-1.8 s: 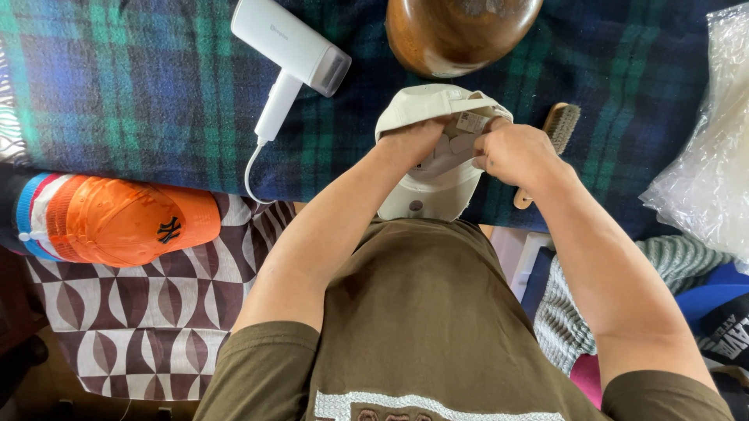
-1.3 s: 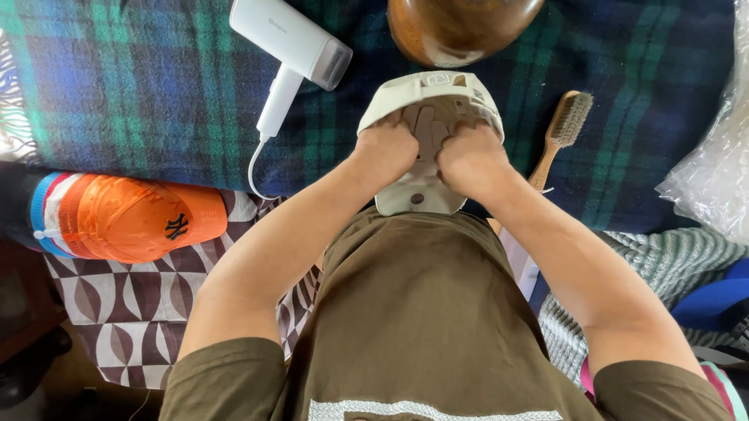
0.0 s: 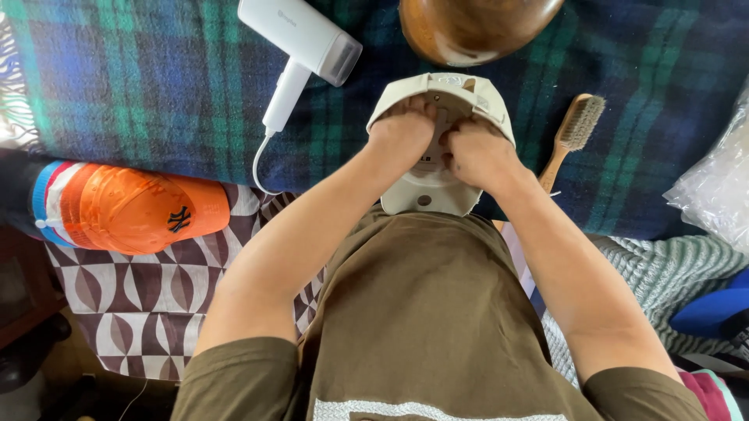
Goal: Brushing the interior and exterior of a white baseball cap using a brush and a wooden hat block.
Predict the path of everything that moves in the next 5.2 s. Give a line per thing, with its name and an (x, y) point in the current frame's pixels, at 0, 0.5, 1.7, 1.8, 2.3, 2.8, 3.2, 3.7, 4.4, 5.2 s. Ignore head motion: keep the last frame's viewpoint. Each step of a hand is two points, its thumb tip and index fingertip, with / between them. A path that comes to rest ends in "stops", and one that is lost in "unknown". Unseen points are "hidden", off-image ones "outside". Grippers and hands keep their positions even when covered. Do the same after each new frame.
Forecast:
white baseball cap: (438, 140) (434, 135) (444, 138) (446, 139) (449, 137) (452, 140) (454, 139) (459, 141) (446, 141) (447, 140)
left hand: (421, 113)/(426, 111) (414, 158)/(410, 158) (382, 160)/(382, 160) (367, 156)/(341, 127) (386, 139)/(381, 110) (391, 141)/(384, 111) (397, 148)/(385, 109) (425, 170)/(420, 172) (412, 145)/(406, 142) (412, 131)/(417, 115)
right hand: (445, 160)/(453, 153) (426, 124)/(437, 100) (436, 112)/(438, 88) (425, 141)/(430, 134) (402, 122)/(401, 108) (419, 121)/(424, 111) (437, 179)/(443, 172) (480, 170)/(484, 171) (456, 147)/(454, 135) (447, 130)/(445, 114)

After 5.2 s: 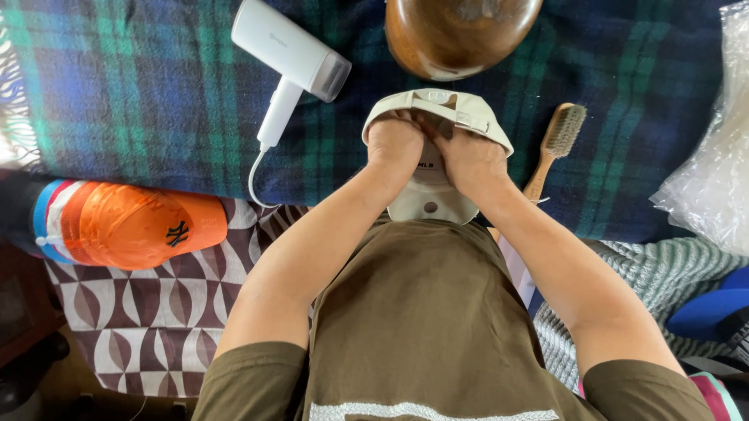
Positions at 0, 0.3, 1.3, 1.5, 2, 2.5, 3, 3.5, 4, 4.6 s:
white baseball cap: (435, 150) (436, 145) (481, 186) (463, 188) (464, 66) (465, 38) (442, 146) (441, 142) (442, 119) (439, 122)
wooden hat block: (461, 33) (461, 33) (461, 33) (461, 33) (461, 33) outside (445, 77) (446, 72) hidden hidden
left hand: (401, 142)/(406, 127) (409, 138)/(409, 134) (396, 113)/(450, 125) (393, 141)/(400, 137) (404, 16)/(398, 16) outside (404, 102)/(393, 99) (395, 91)/(386, 95) (397, 51)/(418, 33) (368, 143)/(365, 116)
right hand: (434, 141)/(431, 125) (438, 154)/(450, 115) (515, 188)/(496, 155) (544, 158)/(530, 126) (537, 5)/(545, 15) outside (492, 99)/(512, 55) (491, 108)/(512, 107) (509, 49)/(490, 27) (524, 125)/(515, 112)

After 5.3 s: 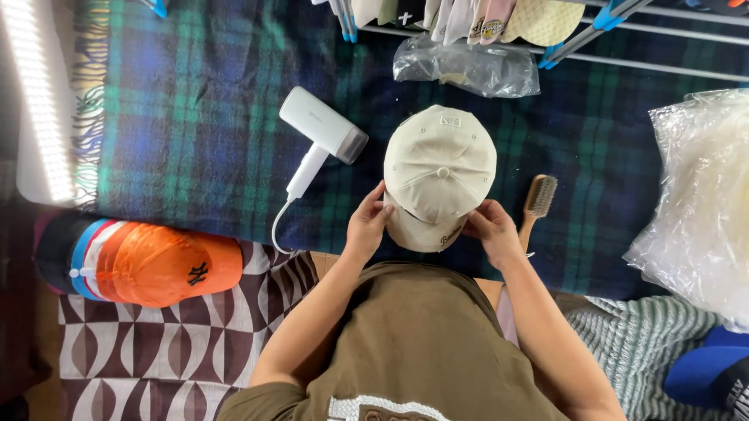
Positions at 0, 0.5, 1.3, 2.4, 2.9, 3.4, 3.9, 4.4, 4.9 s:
wooden bristle brush: (535, 208) (535, 208) (535, 208) (535, 208) (535, 208) (535, 209) (535, 214) (451, 172) (457, 153)
left hand: (391, 206)/(381, 183) (440, 117)/(449, 110) (433, 108)/(436, 112) (377, 195)/(380, 187) (386, 204)/(388, 200) (388, 218)/(387, 213) (387, 224)/(373, 214) (438, 220)/(411, 182) (436, 221)/(409, 182)
right hand: (470, 210)/(472, 205) (473, 120)/(460, 111) (480, 118)/(463, 113) (486, 203)/(483, 190) (469, 217)/(470, 210) (507, 219)/(522, 216) (524, 223)/(553, 217) (479, 199)/(465, 177) (483, 180)/(474, 161)

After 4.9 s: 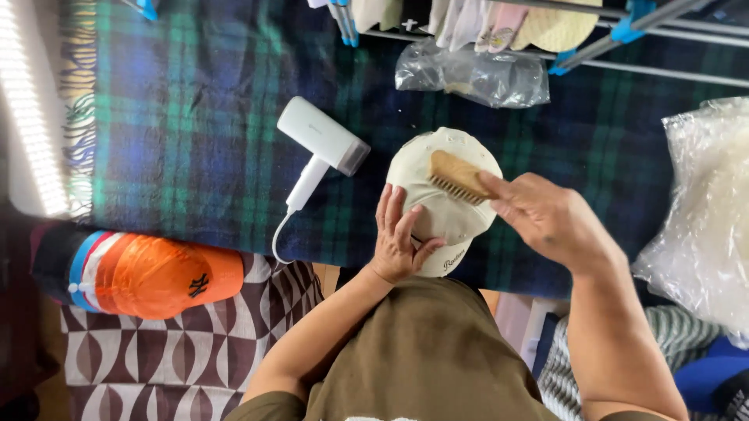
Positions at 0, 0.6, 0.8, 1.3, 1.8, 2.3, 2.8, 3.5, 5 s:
wooden bristle brush: (470, 182) (514, 165) (496, 154) (501, 219) (530, 216) (557, 160) (462, 193) (414, 135) (365, 221)
left hand: (445, 244)/(418, 205) (448, 243)/(419, 205) (446, 245)/(420, 206) (451, 250)/(423, 211) (387, 234)/(391, 228) (378, 235)/(376, 222) (440, 213)/(435, 178) (408, 136)/(408, 128) (371, 218)/(360, 196)
right hand: (495, 205)/(486, 183) (523, 183)/(525, 161) (516, 171)/(510, 145) (500, 235)/(501, 216) (524, 238)/(520, 229) (548, 188)/(561, 175) (503, 208)/(505, 195) (502, 168)/(501, 153) (500, 174)/(496, 154)

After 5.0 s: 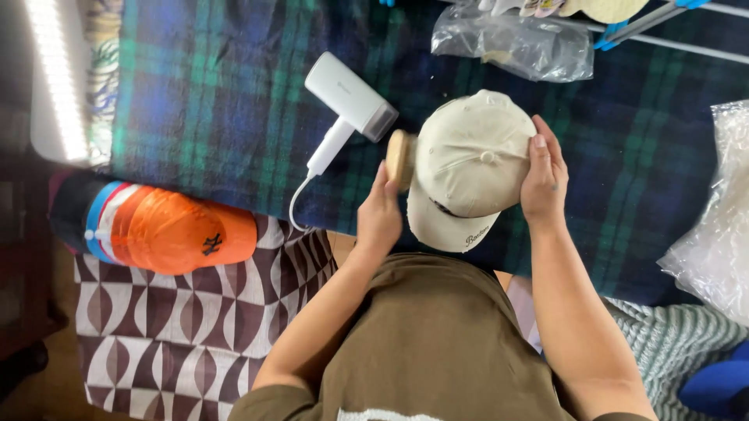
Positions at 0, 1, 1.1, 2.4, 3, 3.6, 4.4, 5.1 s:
wooden bristle brush: (398, 167) (409, 181) (395, 183) (473, 215) (419, 230) (524, 249) (572, 182) (570, 191)
left hand: (394, 181)/(385, 159) (398, 201)/(393, 172) (390, 197)/(385, 178) (396, 220)/(395, 205) (392, 190)/(410, 193) (412, 196)/(419, 192) stops
right hand: (539, 138)/(536, 118) (536, 138)/(533, 118) (538, 138)/(534, 118) (475, 241)/(494, 209) (432, 250)/(449, 251) (532, 269)/(540, 272) (571, 202)/(575, 213) (567, 220)/(576, 229)

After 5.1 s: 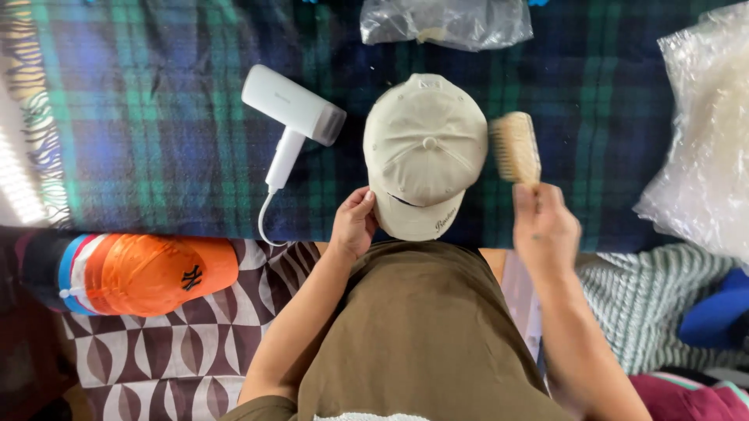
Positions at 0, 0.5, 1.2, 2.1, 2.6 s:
wooden bristle brush: (518, 157) (504, 212) (496, 157) (484, 99) (532, 136)
left hand: (370, 192)/(377, 187) (372, 192)/(378, 187) (371, 193)/(378, 190) (372, 190)/(378, 188) (345, 137)/(343, 116)
right hand: (520, 187)/(532, 194) (508, 234)/(523, 233) (501, 181)/(480, 196) (501, 110)/(513, 133) (524, 160)/(550, 148)

